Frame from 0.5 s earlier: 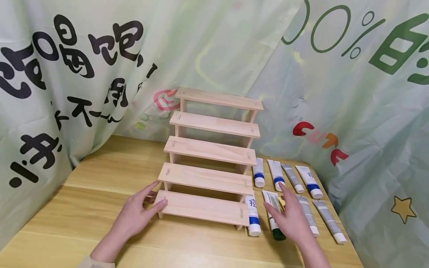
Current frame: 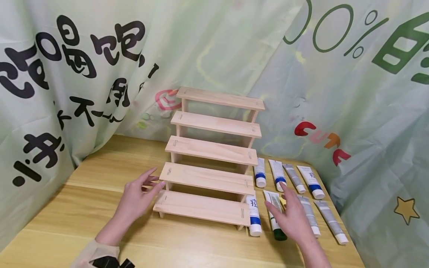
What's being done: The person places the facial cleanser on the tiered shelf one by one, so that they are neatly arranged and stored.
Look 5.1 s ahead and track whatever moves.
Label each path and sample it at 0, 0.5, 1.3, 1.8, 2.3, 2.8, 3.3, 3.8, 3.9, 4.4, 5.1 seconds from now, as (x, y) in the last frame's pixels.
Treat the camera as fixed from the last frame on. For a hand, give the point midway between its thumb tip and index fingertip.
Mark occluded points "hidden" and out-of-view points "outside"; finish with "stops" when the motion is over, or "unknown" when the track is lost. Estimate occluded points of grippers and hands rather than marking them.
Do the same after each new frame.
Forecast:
white tube with green cap: (274, 215) (274, 215) (274, 215) (273, 212) (279, 202) (285, 184) (286, 162) (287, 137) (285, 130) (274, 90) (258, 77)
right hand: (279, 192) (278, 194) (278, 202) (279, 204) (284, 194) (291, 177) (295, 157) (295, 132) (294, 125) (283, 84) (267, 69)

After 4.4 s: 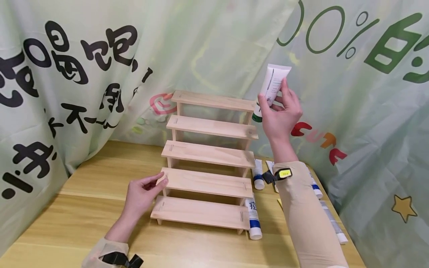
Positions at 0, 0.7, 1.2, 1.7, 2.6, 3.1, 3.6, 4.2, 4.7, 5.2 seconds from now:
white tube with green cap: (269, 92) (253, 79) stops
right hand: (278, 85) (261, 71) (258, 71) (261, 75) (287, 123) (286, 156) (271, 185) (259, 199) (258, 204) (262, 207)

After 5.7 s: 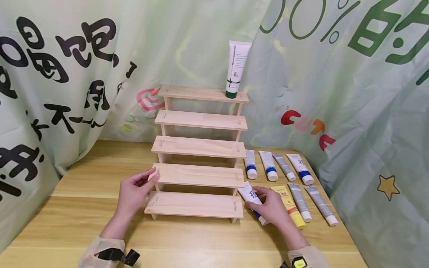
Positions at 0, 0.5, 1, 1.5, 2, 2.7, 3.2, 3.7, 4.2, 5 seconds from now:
white tube with blue band: (254, 204) (257, 199) (269, 174) (270, 143) (253, 114) (217, 79) (203, 67) (201, 65) (198, 67) (197, 67)
right hand: (254, 196) (259, 191) (273, 167) (277, 136) (261, 106) (223, 71) (208, 61) (205, 60) (202, 62) (201, 62)

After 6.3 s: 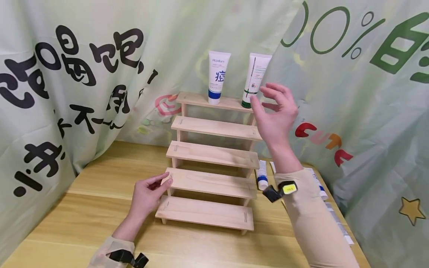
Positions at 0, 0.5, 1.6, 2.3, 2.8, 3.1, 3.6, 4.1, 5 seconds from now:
yellow tube: (300, 220) (300, 220) (300, 220) (300, 220) (300, 219) (300, 218) (304, 212) (309, 196) (298, 150)
right hand: (262, 90) (290, 128) (304, 189) (302, 208) (300, 212) (300, 211) (304, 201) (309, 186) (304, 140)

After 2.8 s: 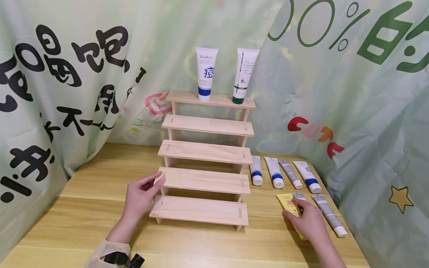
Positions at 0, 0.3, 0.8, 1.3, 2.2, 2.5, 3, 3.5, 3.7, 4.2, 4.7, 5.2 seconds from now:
yellow tube: (292, 213) (292, 212) (296, 206) (299, 189) (286, 144) (278, 133) (265, 117) (254, 109) (250, 108) (241, 105) stops
right hand: (294, 206) (294, 205) (297, 195) (302, 180) (294, 135) (285, 123) (273, 107) (261, 99) (257, 98) (248, 96) (245, 99) (243, 99)

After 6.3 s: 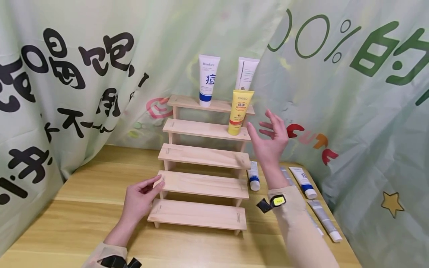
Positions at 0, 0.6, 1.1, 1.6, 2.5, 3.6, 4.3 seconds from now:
silver tube with white cap: (316, 227) (316, 227) (316, 227) (316, 227) (303, 211) (305, 200) (303, 185)
right hand: (263, 117) (285, 142) (292, 166) (298, 189) (304, 205) (302, 187) (293, 170)

